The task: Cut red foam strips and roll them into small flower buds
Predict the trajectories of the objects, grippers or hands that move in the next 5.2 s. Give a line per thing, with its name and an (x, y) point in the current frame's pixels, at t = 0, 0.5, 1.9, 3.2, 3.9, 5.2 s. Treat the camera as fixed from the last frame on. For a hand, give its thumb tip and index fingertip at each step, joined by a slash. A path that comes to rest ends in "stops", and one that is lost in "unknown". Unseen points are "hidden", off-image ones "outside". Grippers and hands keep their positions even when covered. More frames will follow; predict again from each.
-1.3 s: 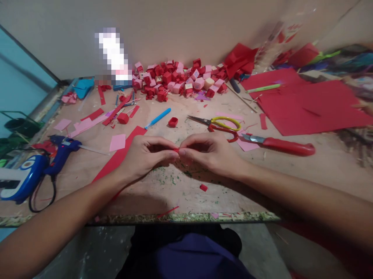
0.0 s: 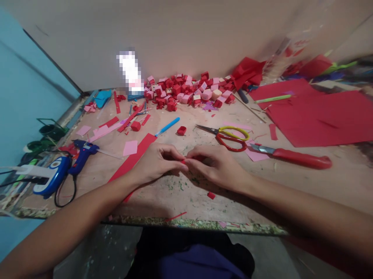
small folded red foam piece: (184, 161) (182, 160) (182, 159) (183, 150) (184, 161) (185, 160)
left hand: (189, 167)/(183, 162) (190, 165)/(180, 161) (186, 164)/(183, 159) (183, 151)/(190, 151) (191, 165)/(184, 161) (191, 164)/(185, 160)

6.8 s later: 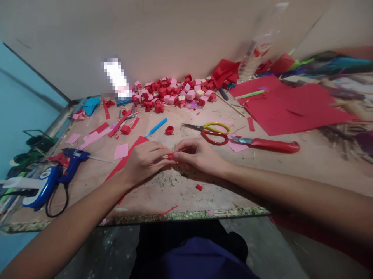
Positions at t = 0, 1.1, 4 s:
small folded red foam piece: (171, 157) (171, 151) (176, 143)
left hand: (176, 161)/(173, 156) (176, 157)/(174, 148) unknown
right hand: (172, 156)/(175, 160) (171, 150)/(174, 155) (177, 142)/(178, 146)

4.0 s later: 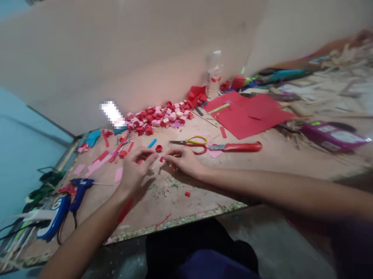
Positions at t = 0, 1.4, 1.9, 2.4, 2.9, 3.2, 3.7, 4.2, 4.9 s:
right hand: (161, 158)/(163, 161) (160, 165)/(161, 166) (161, 165)/(161, 167) (161, 164)/(162, 168) (161, 165)/(162, 168) (164, 164)/(163, 169) (167, 163)/(166, 167) (165, 163)/(165, 168) (165, 166)/(163, 170)

